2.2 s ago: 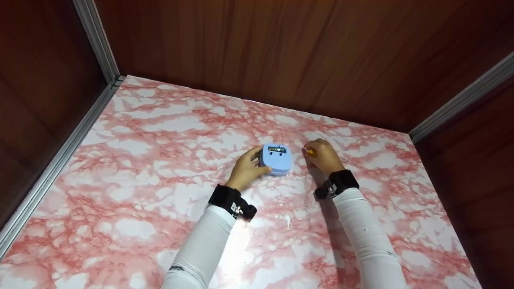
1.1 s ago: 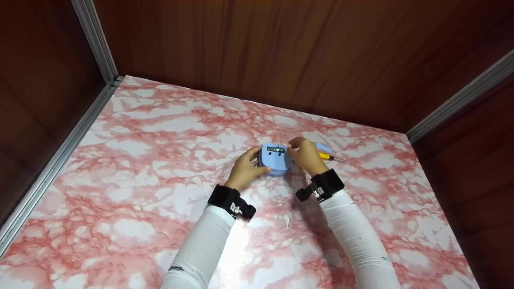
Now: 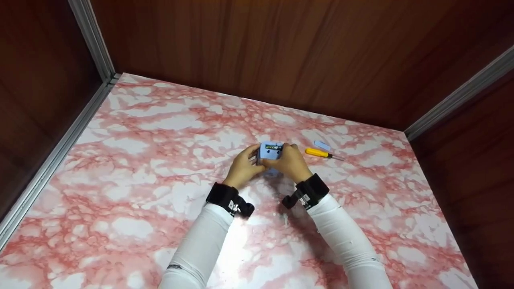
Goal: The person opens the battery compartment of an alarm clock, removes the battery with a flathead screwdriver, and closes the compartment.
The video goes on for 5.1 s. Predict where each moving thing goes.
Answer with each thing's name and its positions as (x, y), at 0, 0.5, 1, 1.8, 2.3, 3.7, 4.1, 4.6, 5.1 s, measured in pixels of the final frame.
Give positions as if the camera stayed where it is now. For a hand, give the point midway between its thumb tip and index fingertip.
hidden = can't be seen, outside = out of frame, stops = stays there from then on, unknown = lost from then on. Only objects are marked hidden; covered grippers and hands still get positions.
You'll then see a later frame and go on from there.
black battery: (273, 147) (274, 148) (273, 153) (268, 156) (268, 155) (265, 155) (266, 155) (268, 155) (273, 152)

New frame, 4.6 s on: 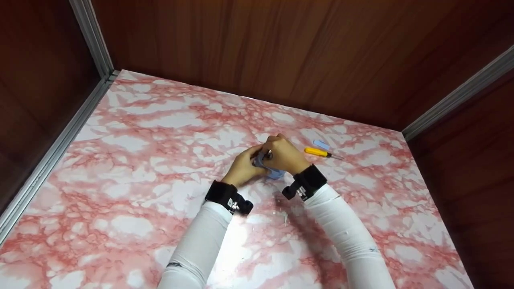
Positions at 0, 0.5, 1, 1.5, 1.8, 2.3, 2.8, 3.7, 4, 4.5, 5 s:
black battery: (268, 153) (274, 151) (284, 145) (299, 144) (308, 144) (323, 145) (333, 148) (339, 150) hidden hidden hidden
right hand: (269, 155) (273, 152) (286, 144) (299, 143) (308, 142) (321, 143) (331, 146) (337, 150) stops

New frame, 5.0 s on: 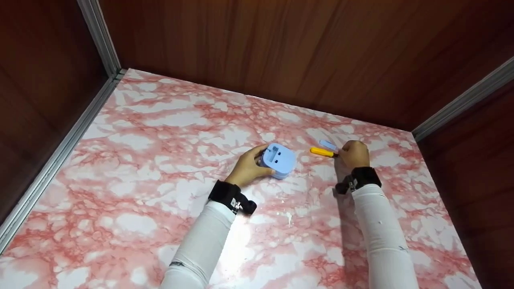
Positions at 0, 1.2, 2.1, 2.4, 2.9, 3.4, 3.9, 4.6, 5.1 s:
right hand: (345, 149) (343, 144) (311, 143) (299, 146) (289, 155) (289, 156) (290, 156) (287, 157) (287, 160)

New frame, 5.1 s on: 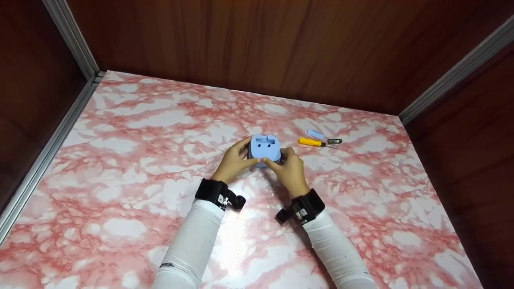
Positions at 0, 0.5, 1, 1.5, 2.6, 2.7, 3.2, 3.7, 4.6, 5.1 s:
right hand: (275, 153) (276, 154) (278, 153) (281, 150) (310, 131) (312, 129) (314, 127) stops

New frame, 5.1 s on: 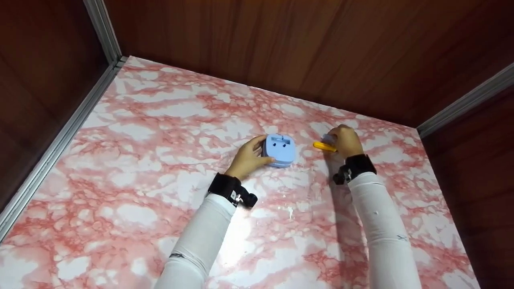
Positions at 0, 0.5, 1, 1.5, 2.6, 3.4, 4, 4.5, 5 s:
light blue battery cover: (329, 138) (323, 137) (312, 136) (301, 135) (279, 138) stops
right hand: (334, 133) (329, 131) (317, 131) (306, 129) (285, 132) (283, 134) stops

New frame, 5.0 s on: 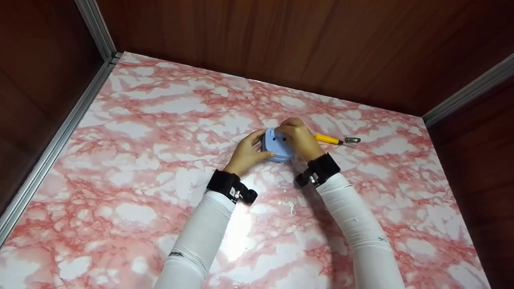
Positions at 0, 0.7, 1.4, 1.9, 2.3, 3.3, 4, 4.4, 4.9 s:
right hand: (283, 130) (283, 130) (288, 129) (291, 139) (291, 144) (298, 133) stops

